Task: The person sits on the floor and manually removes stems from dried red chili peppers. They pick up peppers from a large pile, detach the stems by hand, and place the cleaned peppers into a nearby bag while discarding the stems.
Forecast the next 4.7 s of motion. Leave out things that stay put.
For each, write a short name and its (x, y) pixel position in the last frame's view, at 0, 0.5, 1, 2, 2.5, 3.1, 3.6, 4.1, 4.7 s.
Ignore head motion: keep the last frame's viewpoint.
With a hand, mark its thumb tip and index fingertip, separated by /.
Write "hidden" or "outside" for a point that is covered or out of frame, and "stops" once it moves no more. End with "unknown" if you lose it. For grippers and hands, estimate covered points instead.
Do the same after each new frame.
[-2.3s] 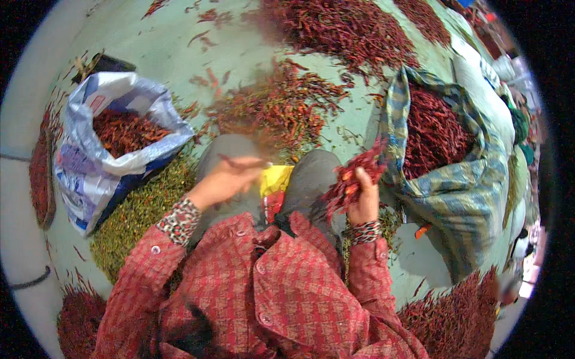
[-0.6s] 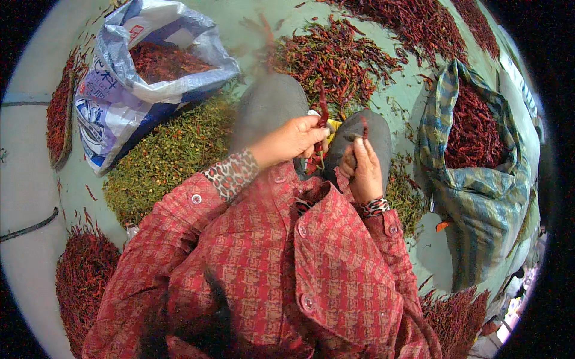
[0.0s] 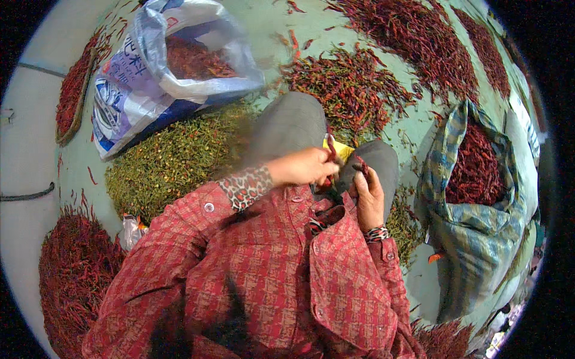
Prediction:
long dried red chili: (332, 151) (372, 165) (377, 160) hidden hidden hidden hidden hidden hidden
bunch of dried red chilies: (362, 166) (379, 159) (386, 157) (387, 92) (370, 78) (373, 79) (385, 81) (379, 83) (378, 82)
left hand: (341, 170)/(336, 175) (346, 180)/(347, 178) (353, 180)/(349, 179) (358, 114)/(358, 118) (339, 22)/(334, 22) (345, 50)/(341, 50) (352, 60)/(351, 57) (333, 33)/(330, 29) (358, 76)/(354, 79)
right hand: (357, 176)/(354, 169) (371, 169)/(367, 167) (368, 168)/(370, 156) (385, 92)/(380, 92) (367, 76)/(365, 82) (374, 79)/(371, 84) (387, 80)/(381, 80) (379, 78)/(376, 81) (377, 76)/(372, 74)

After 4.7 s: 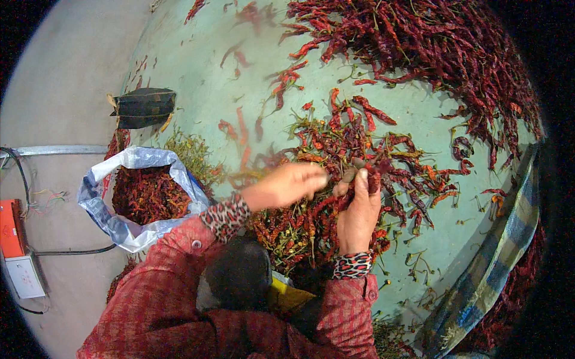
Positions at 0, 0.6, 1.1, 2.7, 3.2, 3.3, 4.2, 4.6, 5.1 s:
bunch of dried red chilies: (364, 182) (355, 170) hidden (408, 203) (412, 203) (410, 201) (419, 201) (417, 203) (413, 198)
left hand: (323, 181)/(325, 180) (342, 164)/(345, 167) (393, 195)/(390, 195) (391, 120)/(412, 95) (427, 123)/(423, 113) (434, 119)/(432, 108) (387, 181)/(389, 173) (436, 127)/(438, 114) (416, 84)/(414, 78)
right hand: (362, 171)/(355, 165) (340, 178)/(336, 170) (378, 179)/(370, 175) (428, 191)/(420, 188) (424, 189)/(415, 185) (421, 187)/(412, 183) (433, 188)/(427, 188) (441, 193)/(433, 186) (431, 188)/(429, 180)

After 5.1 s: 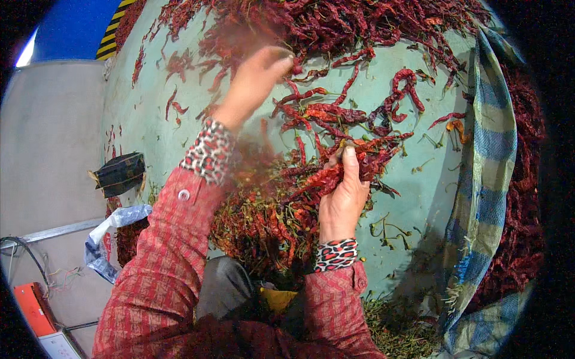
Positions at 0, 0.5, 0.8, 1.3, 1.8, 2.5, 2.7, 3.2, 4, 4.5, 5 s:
bunch of dried red chilies: (337, 171) (346, 176) (359, 178) (360, 178) (349, 170) (346, 178) (350, 180) (344, 177) (317, 170) (312, 178) (311, 169)
left hand: (294, 67)/(295, 61) (375, 88)/(372, 78) (386, 70)/(380, 65) (378, 69)/(375, 69) (323, 123)/(320, 116) (331, 121)/(337, 109) (333, 132)/(333, 123) (298, 80)/(300, 67) (249, 146)/(261, 141) (286, 106)/(291, 94) (291, 148)/(292, 146)
right hand: (350, 152)/(350, 146) (367, 157)/(367, 149) (375, 155)/(371, 154) (377, 155)/(369, 150) (367, 153)/(368, 147) (372, 154)/(363, 153) (374, 155)/(366, 153) (360, 152)/(358, 149) (303, 166)/(309, 155) (313, 155)/(319, 150) (294, 160)/(299, 152)

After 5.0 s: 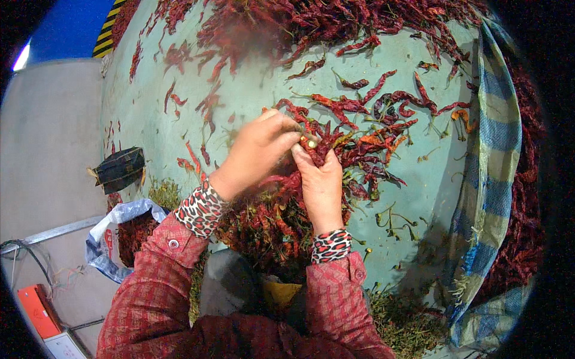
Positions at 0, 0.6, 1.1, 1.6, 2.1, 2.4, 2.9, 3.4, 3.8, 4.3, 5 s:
bunch of dried red chilies: (313, 157) (313, 162) (320, 165) (323, 161) (325, 162) (326, 163) (240, 185) (228, 205) (273, 162) (275, 159) (247, 177)
thin dried red chili: hidden hidden hidden hidden (335, 103) (323, 67) hidden hidden hidden hidden hidden
left hand: (292, 135)/(293, 133) (323, 102)/(321, 91) (305, 105)/(301, 99) (300, 153)/(297, 149) (320, 88)/(328, 75) (307, 101)/(306, 90) (260, 174)/(261, 162) (320, 136)/(308, 126) (244, 164)/(247, 152) (246, 175)/(248, 169) (286, 140)/(296, 125)
right hand: (295, 148)/(300, 140) (312, 143)/(312, 141) (331, 139)/(333, 135) (322, 140)/(323, 136) (340, 141)/(340, 133) (338, 140)/(339, 136) (243, 183)/(251, 166) (221, 228)/(218, 213) (254, 161)/(260, 150) (257, 163)/(262, 156) (232, 188)/(229, 172)

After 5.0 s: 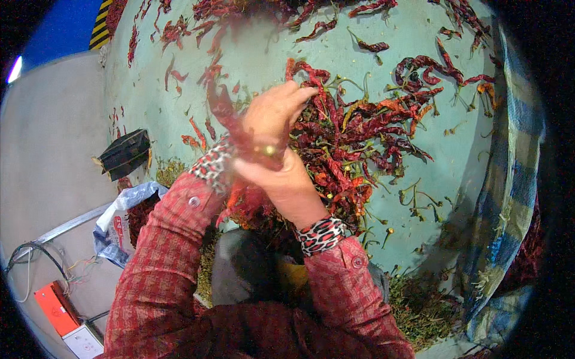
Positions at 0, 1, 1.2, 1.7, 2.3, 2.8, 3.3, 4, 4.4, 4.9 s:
bunch of dried red chilies: (256, 151) (259, 148) (281, 135) (259, 159) (260, 191) (295, 252) (297, 256) (342, 238) (342, 237) (345, 242)
left hand: (299, 108)/(310, 92) (256, 150)/(262, 134) (256, 148)/(264, 132) (266, 137)/(274, 119) (238, 170)/(237, 163) (268, 246)/(276, 236) (273, 254)/(275, 248) (337, 152)/(334, 134) (314, 131)/(312, 120) (270, 172)/(274, 160)
right hand: (239, 164)/(235, 146) (255, 156)/(262, 137) (263, 146)/(265, 134) (239, 174)/(234, 153) (249, 190)/(250, 181) (284, 252)/(286, 243) (287, 258)/(296, 243) (342, 224)/(346, 213) (344, 223)/(349, 209) (354, 219)/(350, 214)

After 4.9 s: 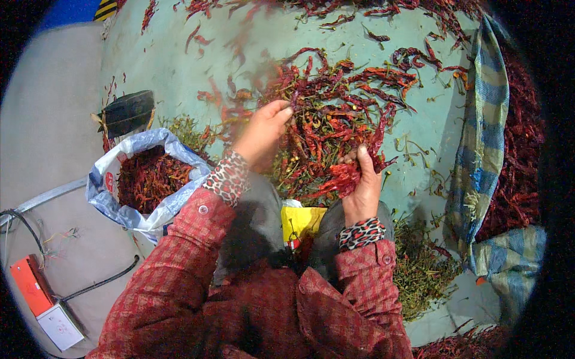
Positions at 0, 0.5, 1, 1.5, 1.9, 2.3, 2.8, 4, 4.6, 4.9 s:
bunch of dried red chilies: (357, 171) (301, 236) (274, 285) (320, 292) (517, 234) hidden hidden hidden hidden hidden
small pile of chilies and stems: (314, 126) (314, 126) (314, 126) (314, 126) (314, 126) (314, 126) (314, 126) (314, 126) (304, 138) (304, 145)
left hand: (294, 112)/(296, 106) (284, 231)/(294, 213) (237, 273)/(249, 265) (263, 311)/(267, 294) (269, 285)/(278, 277) (274, 272)/(282, 264) (270, 269)/(276, 259) (197, 103)/(188, 103) (236, 40)/(227, 33) (271, 69)/(271, 54)
right hand: (365, 148)/(360, 147) (296, 227)/(297, 213) (274, 280)/(272, 265) (319, 290)/(319, 278) unknown

